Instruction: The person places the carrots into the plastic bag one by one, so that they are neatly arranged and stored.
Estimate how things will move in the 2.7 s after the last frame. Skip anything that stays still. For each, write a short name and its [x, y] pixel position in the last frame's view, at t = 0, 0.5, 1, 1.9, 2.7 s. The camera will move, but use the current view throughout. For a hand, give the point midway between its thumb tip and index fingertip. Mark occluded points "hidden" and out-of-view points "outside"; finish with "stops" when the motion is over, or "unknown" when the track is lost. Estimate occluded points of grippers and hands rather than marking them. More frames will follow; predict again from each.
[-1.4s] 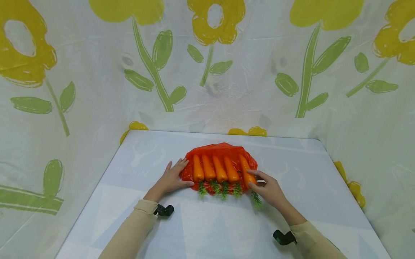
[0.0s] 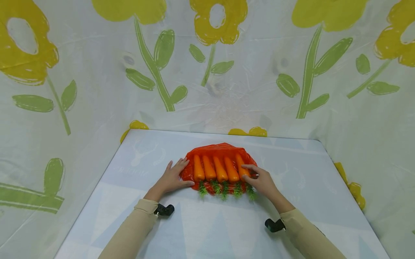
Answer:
right hand: [240, 172] [241, 173] [241, 175] [243, 174] [251, 173]

